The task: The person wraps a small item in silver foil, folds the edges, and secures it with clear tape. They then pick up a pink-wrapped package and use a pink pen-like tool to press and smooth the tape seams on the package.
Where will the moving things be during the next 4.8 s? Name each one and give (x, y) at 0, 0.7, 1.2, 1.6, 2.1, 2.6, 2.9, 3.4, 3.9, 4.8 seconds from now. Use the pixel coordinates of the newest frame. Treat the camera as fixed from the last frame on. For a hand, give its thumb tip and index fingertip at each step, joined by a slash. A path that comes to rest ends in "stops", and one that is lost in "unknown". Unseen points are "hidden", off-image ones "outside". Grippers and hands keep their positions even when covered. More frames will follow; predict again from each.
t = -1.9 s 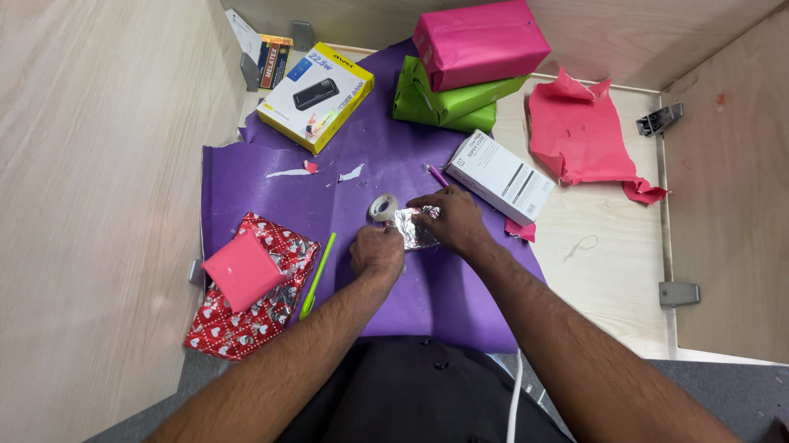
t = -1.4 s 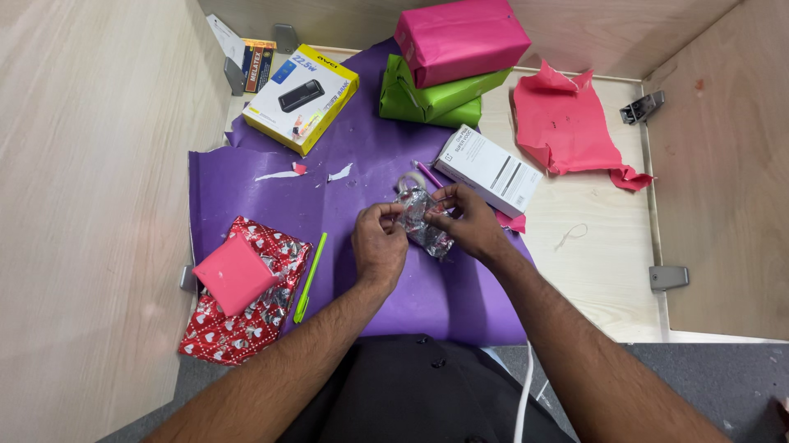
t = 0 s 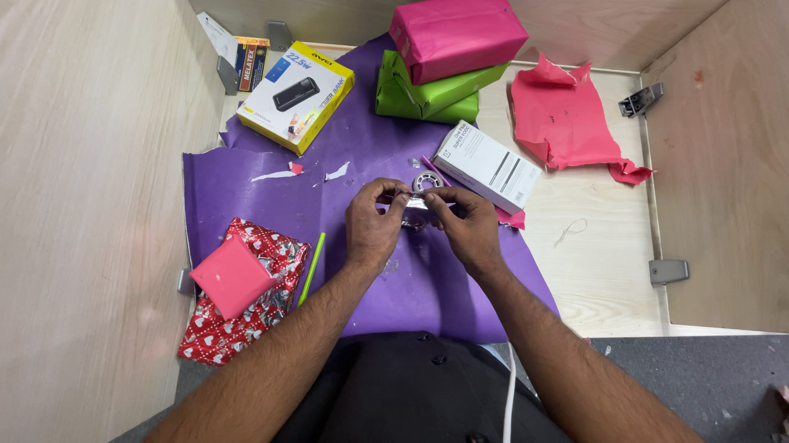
small silver foil-wrapped package: (415, 208) (413, 213) (412, 216) (412, 225) (407, 242) (391, 233) (390, 201) (404, 237) (405, 250) (407, 251)
roll of clear tape: (428, 185) (428, 185) (428, 185) (428, 185) (428, 185) (427, 188) (417, 182) (407, 176) (399, 194) (392, 192)
left hand: (405, 196)/(406, 192) (397, 198)/(399, 192) (397, 197)/(398, 192) (400, 214)/(398, 202) (396, 211)/(399, 197) (377, 204)/(381, 198) (381, 191)/(381, 173) (385, 210)/(383, 206) (386, 217)/(384, 216) (394, 191)/(393, 176)
right hand: (431, 199)/(427, 196) (427, 205)/(430, 195) (422, 218)/(426, 202) (430, 215)/(429, 202) (431, 220)/(424, 214) (424, 212)/(435, 187) (424, 196)/(430, 189) (423, 185)/(417, 184) (417, 206)/(407, 199) (402, 201)/(394, 201)

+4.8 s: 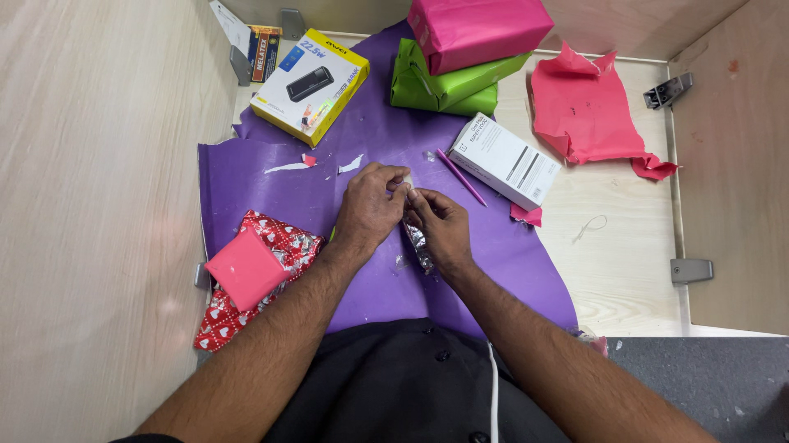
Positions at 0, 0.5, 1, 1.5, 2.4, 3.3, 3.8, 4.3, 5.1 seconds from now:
small silver foil-wrapped package: (419, 245) (417, 244) (418, 244) (419, 245) (420, 244) (413, 201) (405, 188) (405, 186) (400, 194)
roll of clear tape: (407, 187) (405, 190) (408, 194) (408, 198) (426, 195) (442, 184) (422, 191) (416, 198) (407, 199)
left hand: (407, 185)/(406, 169) (398, 180)/(397, 178) (396, 173)/(392, 173) (388, 167)/(390, 164) (406, 216)/(401, 210) (407, 191)/(401, 172) (398, 195)/(397, 174) stops
right hand: (414, 195)/(406, 195) (407, 203)/(405, 196) (409, 199)/(405, 208) (412, 197)/(404, 211) (438, 203)/(424, 197) (462, 188)/(444, 183) (432, 193)/(417, 202) (423, 197)/(413, 211) (414, 199)/(406, 212)

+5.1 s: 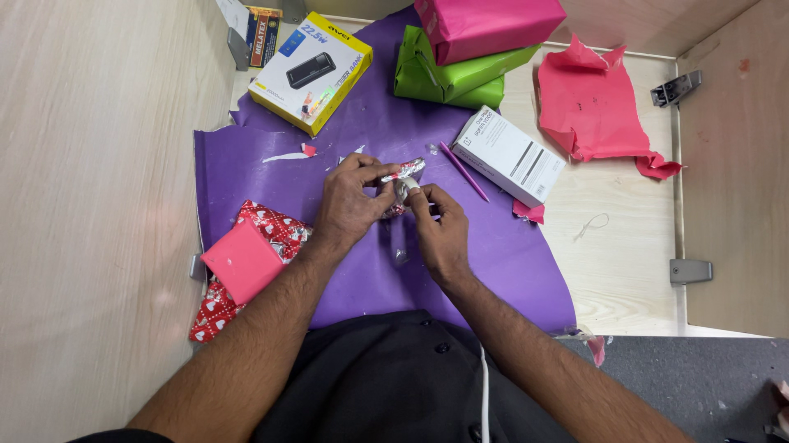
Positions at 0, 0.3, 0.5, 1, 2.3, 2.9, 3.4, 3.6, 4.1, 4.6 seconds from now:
small silver foil-wrapped package: (401, 185) (394, 201) (391, 205) (392, 205) (395, 198) (395, 197) (400, 203) stops
roll of clear tape: (408, 191) (403, 200) (398, 204) (395, 203) (396, 201) (398, 204) (396, 201) stops
pink pen: (464, 172) (464, 172) (464, 172) (464, 172) (464, 172) (464, 172) (457, 172) (442, 172) (421, 143) (408, 142)
left hand: (393, 185)/(398, 165) (384, 187)/(381, 172) (379, 191)/(376, 178) (386, 180)/(377, 181) (399, 180)/(387, 165) (393, 198)/(372, 162) (394, 201)/(375, 166) (393, 199)/(385, 167) (391, 202)/(388, 168) (386, 201)/(386, 166)
right hand: (414, 191)/(406, 203) (403, 199)/(401, 208) (392, 207)/(400, 211) (393, 216)/(401, 209) (393, 222)/(407, 209) (393, 222)/(405, 209) (473, 191)/(483, 175) (458, 191)/(462, 186) (409, 169)/(409, 166) (397, 173)/(402, 171)

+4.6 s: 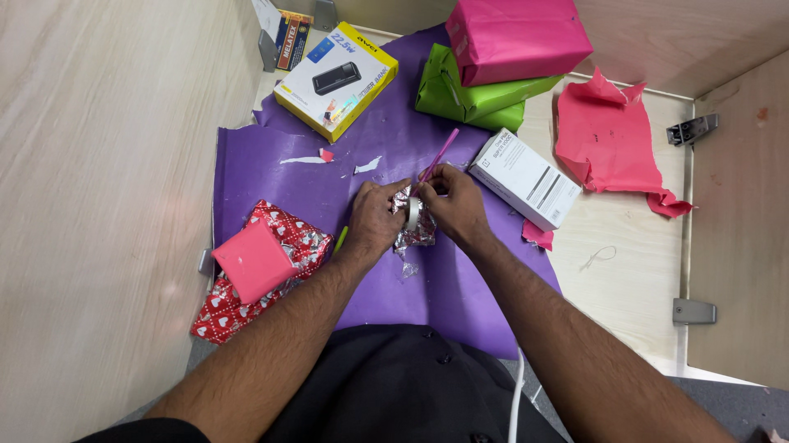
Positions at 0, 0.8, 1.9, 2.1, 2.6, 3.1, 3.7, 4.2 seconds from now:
small silver foil-wrapped package: (415, 219) (417, 220) (416, 220) (415, 220) (413, 220) (412, 219) (404, 203) (404, 212)
roll of clear tape: (413, 213) (412, 214) (409, 211) (400, 205) (397, 199) (360, 163) stops
pink pen: (438, 158) (445, 154) (457, 173) (462, 174) (464, 182) stops
left hand: (405, 213)/(409, 178) (406, 215)/(412, 182) (407, 210)/(404, 198) (403, 205)/(397, 194) (395, 200)/(390, 191) (363, 180)/(337, 169) (380, 179)/(375, 185) (383, 190)/(383, 198)
right hand: (420, 187)/(424, 185) (435, 175)/(436, 180) (441, 178)/(436, 177) (449, 194)/(471, 188) (414, 201)/(414, 187) (428, 208)/(443, 187) (423, 195)/(418, 186) (419, 210)/(419, 201)

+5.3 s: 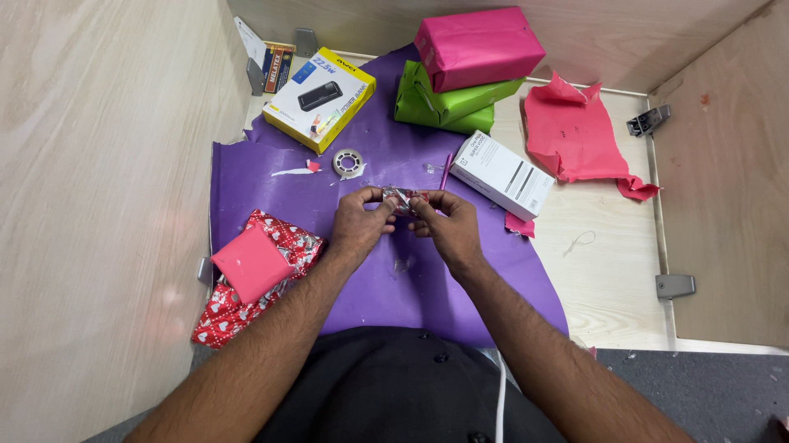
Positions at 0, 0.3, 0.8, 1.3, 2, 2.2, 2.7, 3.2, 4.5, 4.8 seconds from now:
small silver foil-wrapped package: (402, 202) (404, 206) (408, 211) stops
left hand: (394, 201)/(394, 198) (397, 199)/(395, 196) (400, 206)/(400, 192) (394, 205)/(394, 193) (390, 205)/(393, 198) (389, 206)/(391, 199) (392, 209)/(399, 192) (396, 205)/(396, 194) (407, 213)/(407, 198) (401, 206)/(398, 202)

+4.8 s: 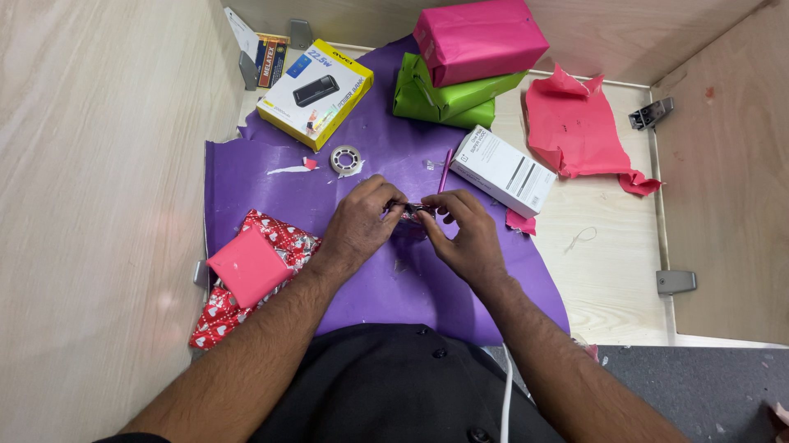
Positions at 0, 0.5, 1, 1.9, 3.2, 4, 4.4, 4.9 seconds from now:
left hand: (403, 208)/(400, 204) (402, 210)/(403, 203) (403, 206)/(403, 202) (407, 214)/(401, 203) (393, 219)/(406, 209) (394, 214)/(400, 209) (390, 217)/(402, 207) (392, 221)/(399, 214)

